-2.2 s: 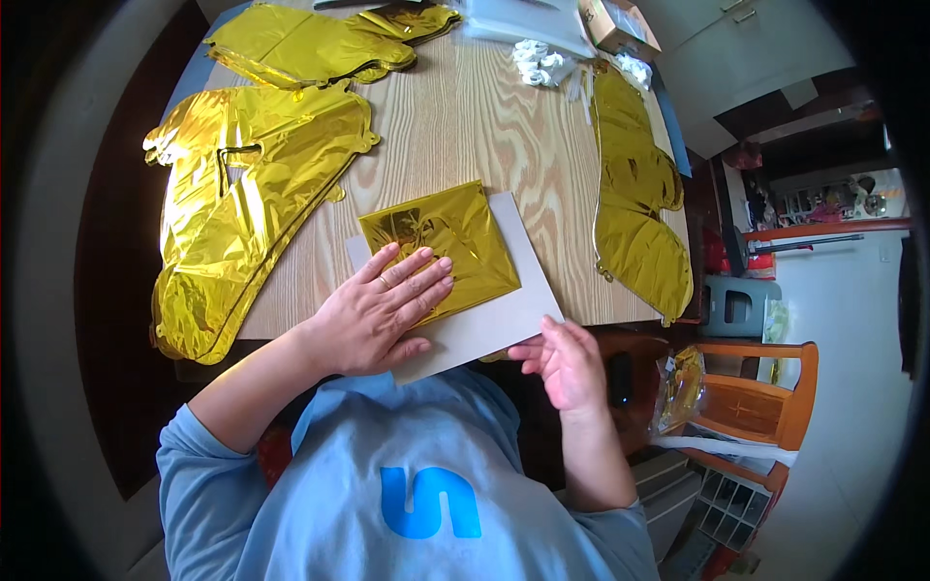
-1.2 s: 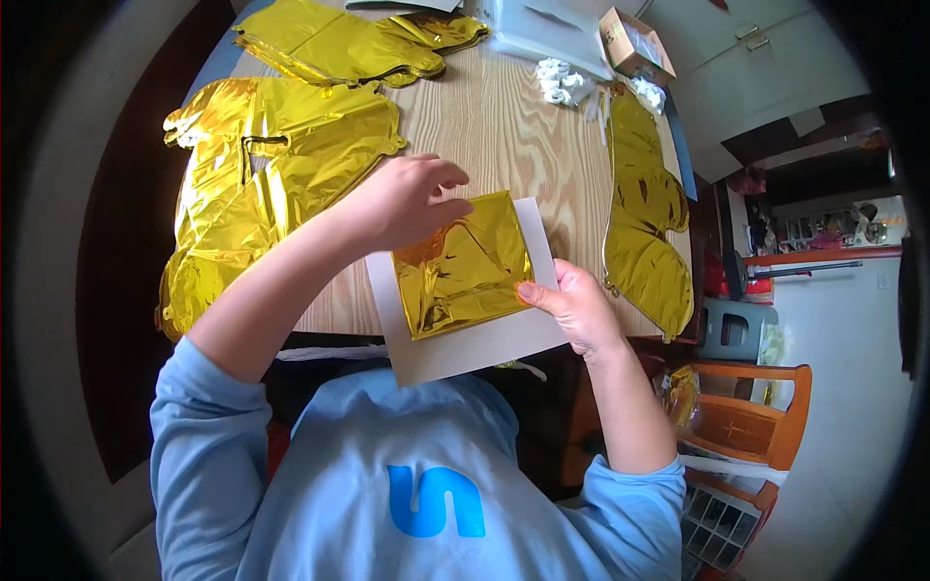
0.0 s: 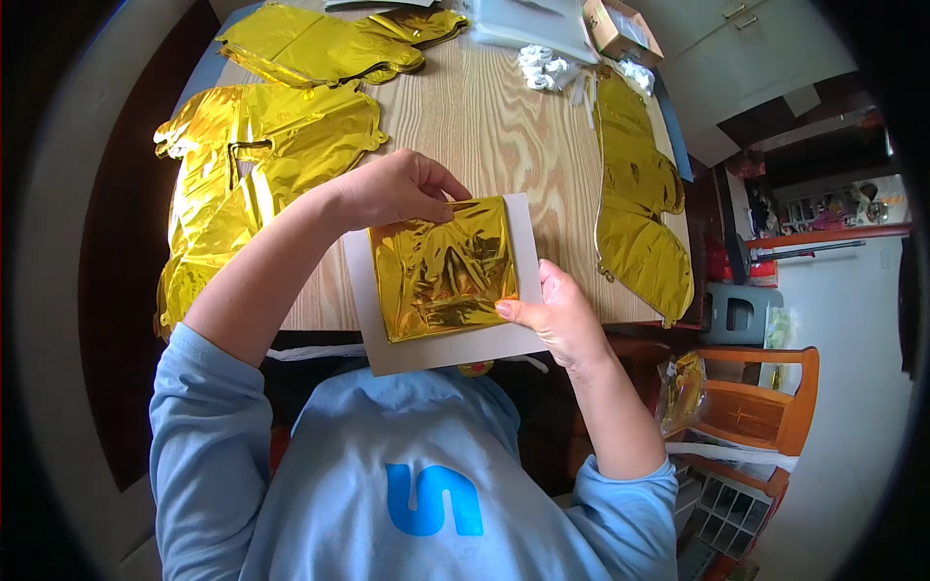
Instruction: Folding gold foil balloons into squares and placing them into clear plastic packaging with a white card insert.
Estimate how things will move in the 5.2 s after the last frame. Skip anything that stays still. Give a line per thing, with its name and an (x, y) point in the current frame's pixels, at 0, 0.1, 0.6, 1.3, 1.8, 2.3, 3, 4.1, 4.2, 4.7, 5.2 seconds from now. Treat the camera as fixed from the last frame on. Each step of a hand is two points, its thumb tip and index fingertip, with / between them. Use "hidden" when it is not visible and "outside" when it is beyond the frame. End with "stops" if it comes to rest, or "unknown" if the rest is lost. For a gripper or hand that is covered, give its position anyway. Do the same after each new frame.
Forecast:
left hand: (444, 215)/(459, 205) (445, 216)/(461, 204) (458, 213)/(465, 198) (435, 233)/(453, 210) (452, 311)/(449, 229) (433, 291)/(444, 227) (445, 294)/(441, 228) (443, 300)/(439, 230) (446, 299)/(442, 230) (447, 301)/(440, 230) (442, 306)/(432, 228)
right hand: (495, 303)/(499, 269) (496, 301)/(501, 270) (516, 302)/(526, 277) (513, 302)/(544, 256) (518, 300)/(527, 262) (426, 376)/(426, 319) (465, 332)/(477, 275) (492, 267)/(536, 209) (464, 280)/(495, 219) (454, 281)/(498, 212) (437, 273)/(471, 207)

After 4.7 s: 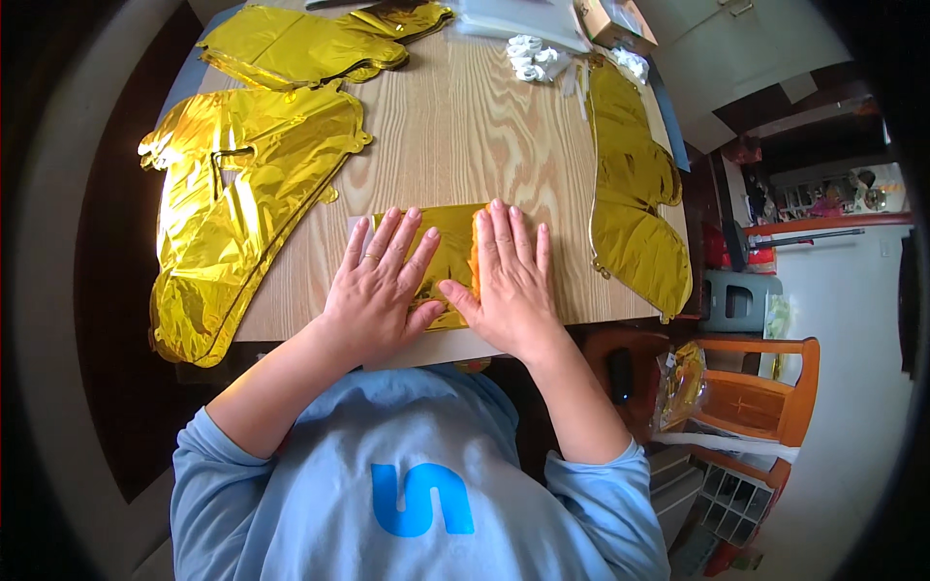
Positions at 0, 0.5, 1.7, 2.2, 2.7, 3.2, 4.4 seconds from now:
folded gold foil balloon: (440, 269) (427, 270) (442, 267) (441, 271) (434, 264) (420, 262) (447, 253)
white card insert: (440, 286) (440, 286) (441, 286) (438, 287) (443, 281) (595, 288) (449, 261)
left hand: (439, 305)/(429, 232) (434, 310)/(421, 231) (458, 267)/(474, 212) (442, 232)/(456, 197) (423, 206)/(414, 209) (413, 206)/(408, 212) (402, 203)/(418, 151)
right hand: (446, 283)/(489, 211) (428, 276)/(460, 207) (521, 336)/(509, 343) (505, 323)/(492, 324) (521, 325)/(502, 326) (658, 339)/(651, 329) (507, 188)/(496, 180)

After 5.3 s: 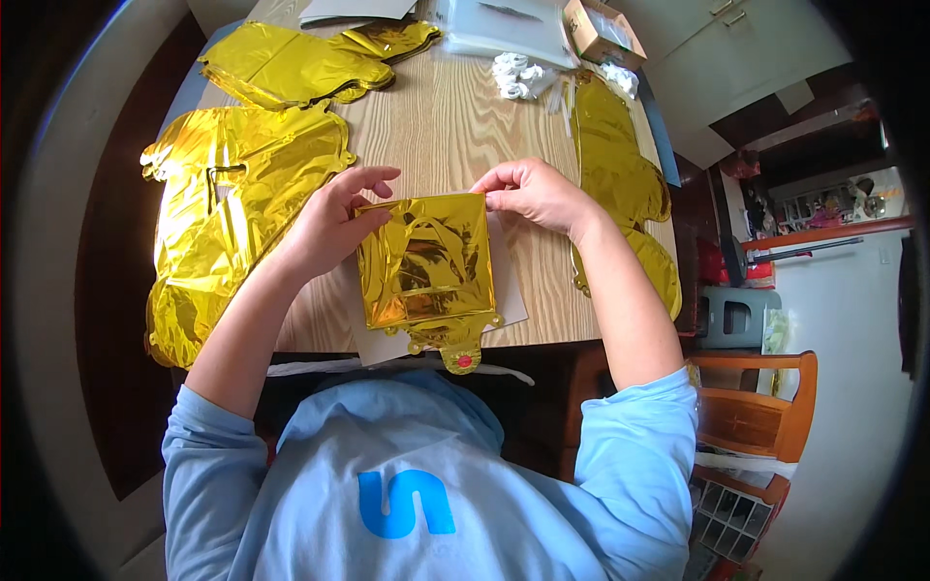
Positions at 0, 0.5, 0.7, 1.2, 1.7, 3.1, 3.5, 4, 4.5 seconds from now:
left hand: (383, 217)/(396, 175) (382, 212)/(387, 187) (377, 213)/(382, 191) (379, 221)/(378, 191) (378, 215)/(378, 182) (409, 296)/(374, 219) (411, 297)/(376, 219) (451, 252)/(465, 196) (425, 211)/(416, 194)
right hand: (485, 202)/(471, 197) (478, 207)/(477, 214) (473, 212)/(472, 221) (471, 225)/(471, 234) (472, 191)/(480, 210) (457, 197)/(467, 188) (437, 240)/(440, 185) (491, 304)/(496, 281) (479, 203)/(476, 198)

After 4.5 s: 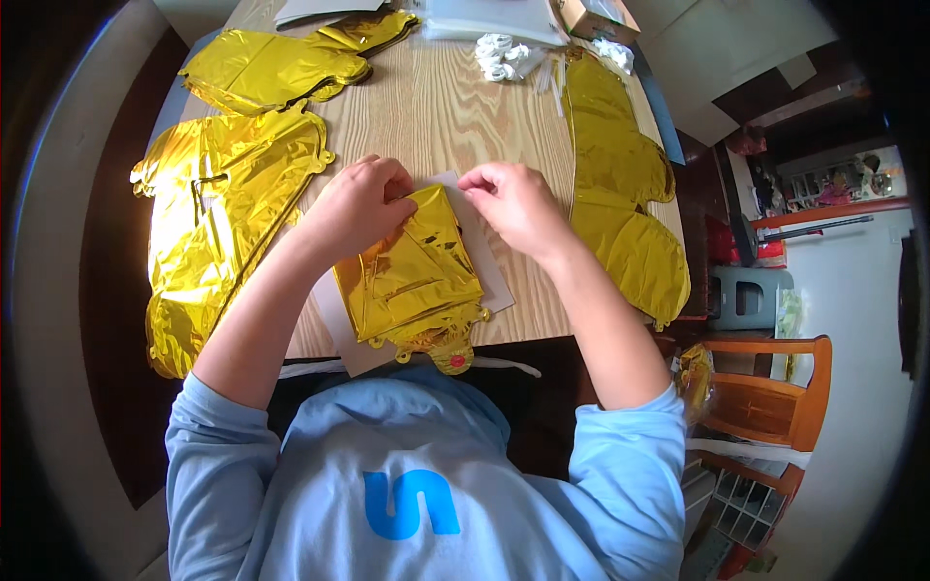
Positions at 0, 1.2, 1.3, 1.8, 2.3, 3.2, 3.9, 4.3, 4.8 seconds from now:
left hand: (409, 206)/(400, 189) (376, 266)/(368, 212) (376, 267)/(362, 205) (374, 265)/(366, 196) (382, 221)/(380, 215) (390, 206)/(387, 204) (387, 197)/(383, 204) (390, 204)/(386, 186) (393, 205)/(391, 180)
right hand: (466, 193)/(463, 189) (432, 210)/(437, 189) (424, 221)/(431, 191) (418, 222)/(416, 196) (402, 210)/(392, 196) (440, 185)/(438, 190) (446, 222)/(437, 229) (446, 216)/(450, 228) (440, 187)/(431, 189)

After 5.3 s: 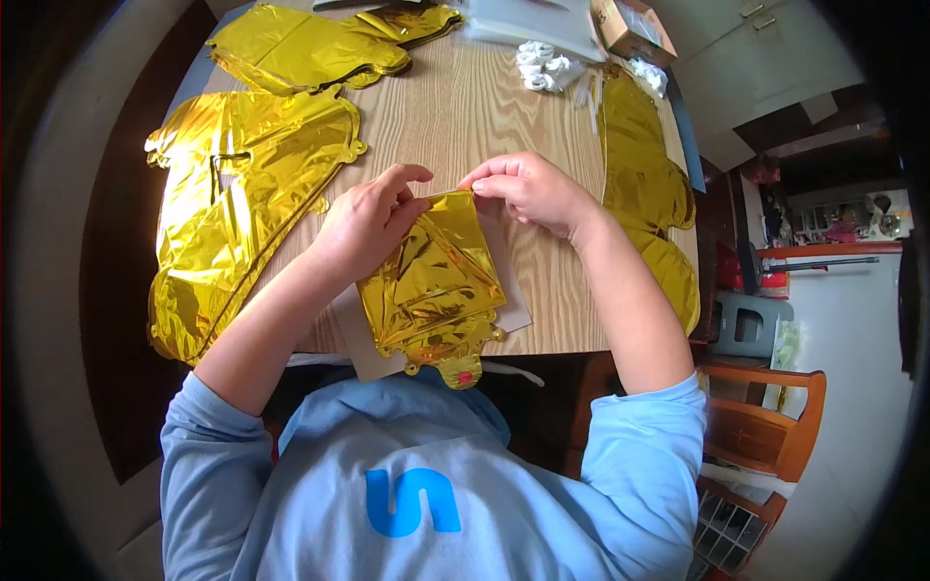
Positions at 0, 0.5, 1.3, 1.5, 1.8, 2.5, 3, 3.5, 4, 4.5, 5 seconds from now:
left hand: (418, 205)/(422, 177) (420, 206)/(423, 176) (436, 296)/(430, 221) (436, 304)/(431, 225) (435, 302)/(441, 226) (439, 304)/(440, 225) (444, 320)/(440, 226) (452, 311)/(446, 217) (465, 320)/(452, 219) (465, 313)/(451, 211) (462, 307)/(446, 214)
right hand: (469, 188)/(462, 192) (459, 195)/(462, 201) (469, 196)/(477, 202) (470, 197)/(483, 203) (469, 202)/(484, 201) (442, 387)/(455, 309) (474, 363)/(492, 313) (492, 314)/(503, 302) (495, 312)/(507, 299) (497, 319)/(516, 323) (512, 316)/(512, 331)

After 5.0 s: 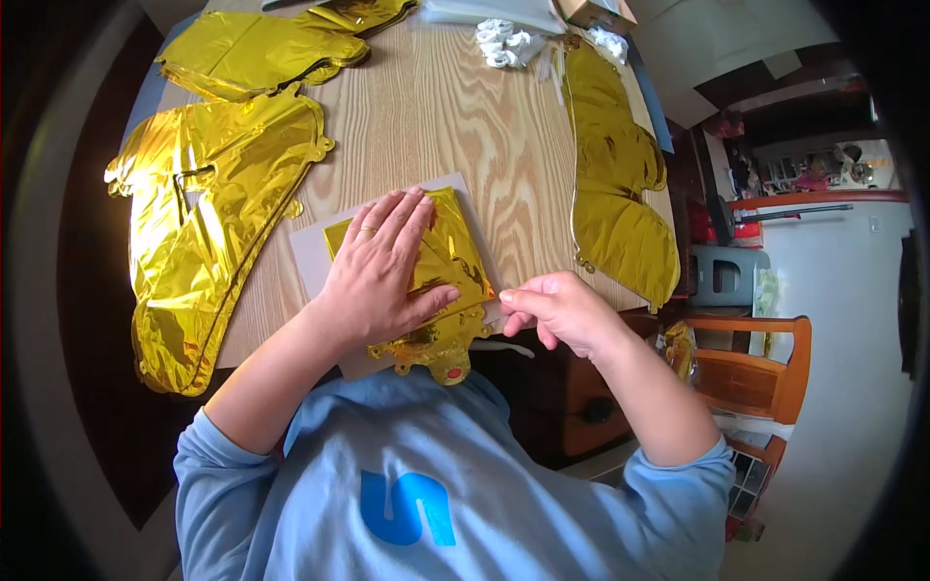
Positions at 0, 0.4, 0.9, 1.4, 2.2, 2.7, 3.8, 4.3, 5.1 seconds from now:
folded gold foil balloon: (413, 273) (411, 271) (406, 272) (407, 273) (408, 280) (407, 287) (407, 289) stops
left hand: (450, 291)/(423, 201) (448, 289)/(423, 198) (451, 287)/(427, 200) (449, 292)/(427, 203) (434, 235)/(417, 189) (423, 212)/(409, 198) (408, 211)/(401, 204) (422, 278)/(415, 228) (430, 312)/(414, 237)
right hand: (500, 295)/(501, 308) (490, 279)/(488, 296) (478, 285)/(474, 290) (470, 274)/(463, 275) (472, 289)/(465, 282) (476, 295)/(472, 279) (468, 278)/(476, 271) (466, 279)/(478, 269) (467, 287)/(479, 278)

